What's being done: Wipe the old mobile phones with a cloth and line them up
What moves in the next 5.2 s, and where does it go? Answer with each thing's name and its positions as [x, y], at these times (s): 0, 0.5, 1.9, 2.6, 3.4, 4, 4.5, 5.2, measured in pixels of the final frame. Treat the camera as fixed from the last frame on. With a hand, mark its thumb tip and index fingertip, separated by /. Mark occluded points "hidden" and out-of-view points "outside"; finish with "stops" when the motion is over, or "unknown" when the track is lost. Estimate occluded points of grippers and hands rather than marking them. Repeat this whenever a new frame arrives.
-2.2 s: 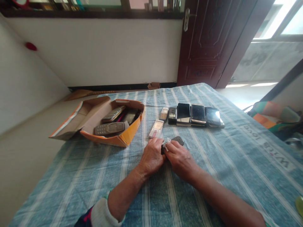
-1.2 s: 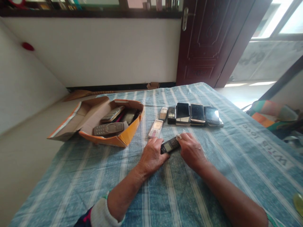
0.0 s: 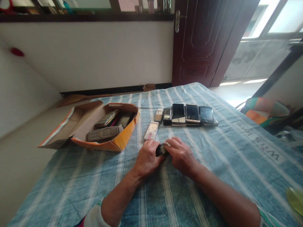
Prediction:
black keypad phone: [163, 148] [165, 148] [165, 144] [165, 141] [164, 142] [166, 140] [167, 139] [161, 143]
white cloth: [166, 145] [169, 143] [171, 135] [173, 133] [172, 133] [178, 139] [179, 141] [170, 141]
left hand: [162, 155]/[161, 150] [162, 155]/[161, 151] [162, 148]/[162, 152] [161, 146]/[161, 146] stops
right hand: [168, 148]/[164, 151] [170, 148]/[169, 153] [174, 143]/[164, 141] [173, 140]/[166, 137] [173, 141]/[164, 137] [179, 135]/[173, 135] [180, 137]/[174, 130] [172, 140]/[166, 137]

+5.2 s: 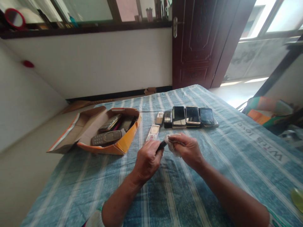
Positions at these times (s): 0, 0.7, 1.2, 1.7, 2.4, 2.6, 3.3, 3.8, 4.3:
black keypad phone: [162, 145] [164, 139] [159, 139] [161, 140] [160, 140] [159, 143] [160, 146] stops
white cloth: [170, 143] [175, 134] [165, 133] [169, 143] [167, 136] [166, 138] [167, 138] [169, 142] [167, 143]
left hand: [162, 148]/[164, 148] [167, 140]/[167, 137] [161, 141]/[162, 138] [161, 142]/[163, 139] [161, 142]/[162, 140] [156, 146]/[158, 146] [154, 150]/[155, 149] [154, 153]/[154, 151] [153, 153]/[155, 151]
right hand: [172, 143]/[167, 140] [176, 135]/[168, 134] [169, 136]/[160, 134] [171, 143]/[164, 144] [170, 139]/[162, 135] [169, 141]/[160, 139] [169, 142]/[161, 140] [171, 142]/[164, 143] [171, 142]/[164, 142]

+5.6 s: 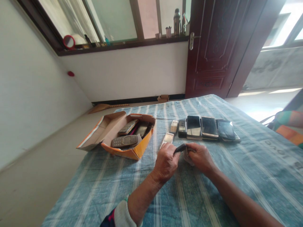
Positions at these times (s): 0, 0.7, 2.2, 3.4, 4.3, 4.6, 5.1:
black keypad phone: [179, 149] [180, 148] [176, 152] [188, 150] [184, 153] [189, 153] [194, 154]
white cloth: [187, 156] [189, 151] [181, 150] [189, 141] [189, 143] [194, 142] [201, 139]
left hand: [178, 152]/[179, 155] [179, 150]/[180, 150] [168, 155]/[169, 155] [180, 154]/[183, 153] [171, 165]/[178, 158] [180, 155]/[183, 151] [197, 136]/[196, 129]
right hand: [190, 152]/[181, 147] [187, 147]/[184, 140] [183, 151]/[177, 153] [194, 146]/[187, 145] [193, 147]/[188, 148] [197, 144]/[192, 144] [207, 140]/[200, 138]

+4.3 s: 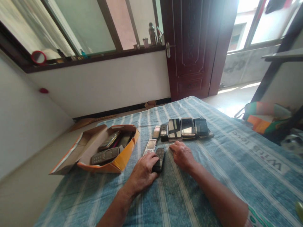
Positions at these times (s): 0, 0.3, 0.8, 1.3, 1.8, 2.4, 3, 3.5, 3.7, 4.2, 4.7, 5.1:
white cloth: [171, 148] [176, 146] [182, 142] [182, 140] [182, 139] [182, 140] [183, 140] [182, 141] [182, 141] [180, 142] [183, 143] [185, 144]
black-screen smartphone: [174, 128] [174, 128] [175, 125] [174, 125] [168, 118] [172, 120] [176, 122] [175, 126] [174, 126] [174, 127] [175, 132] [175, 132]
left hand: [155, 173]/[161, 164] [162, 162]/[164, 157] [179, 139]/[177, 132] [179, 135]/[175, 133] [163, 123]/[165, 127] unknown
right hand: [175, 150]/[171, 153] [178, 147]/[174, 148] [187, 142]/[182, 141] [187, 141]/[181, 140] [186, 141]/[181, 140] [185, 141]/[181, 140] [186, 141]/[181, 140] [185, 141]/[181, 141] [184, 140]/[181, 141] [185, 141]/[181, 141] [187, 142]/[182, 142] [188, 144]/[183, 144]

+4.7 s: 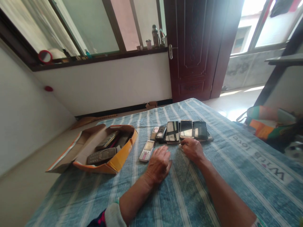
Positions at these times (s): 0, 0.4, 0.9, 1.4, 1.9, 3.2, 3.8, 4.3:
grey-gold keypad phone: [102, 155] [102, 155] [102, 155] [102, 155] hidden [103, 144] [106, 146] [117, 150]
left hand: [170, 161]/[170, 156] [158, 177]/[158, 172] [158, 180]/[157, 175] [108, 158]/[110, 155] [102, 164]/[109, 160] [103, 150]/[104, 146] [106, 146]/[113, 139] [115, 149]/[127, 141]
right hand: [185, 145]/[180, 145] [186, 147]/[181, 147] [186, 149]/[183, 149] [185, 151]/[183, 150] [186, 151]/[184, 150] [185, 152]/[184, 151] [184, 150]/[182, 150] [183, 149]/[181, 149]

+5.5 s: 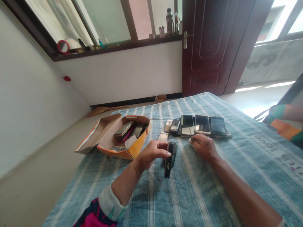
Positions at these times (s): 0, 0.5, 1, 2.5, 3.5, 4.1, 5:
white cloth: [191, 141] [188, 165] [188, 167] [192, 142] [186, 155] [182, 162] [182, 164]
grey-gold keypad phone: [169, 160] [174, 154] [175, 155] [193, 158] [183, 169] [186, 166] [183, 169]
left hand: [170, 157]/[175, 151] [176, 150]/[180, 142] [178, 152]/[181, 144] [194, 165]/[188, 155] [182, 179]/[176, 176] [182, 177]/[176, 175] [182, 175]/[177, 176]
right hand: [194, 141]/[190, 142] [177, 154]/[174, 145] [177, 158]/[174, 138] [190, 138]/[189, 131] [189, 163]/[180, 160] [184, 173]/[173, 172] [185, 168]/[180, 169]

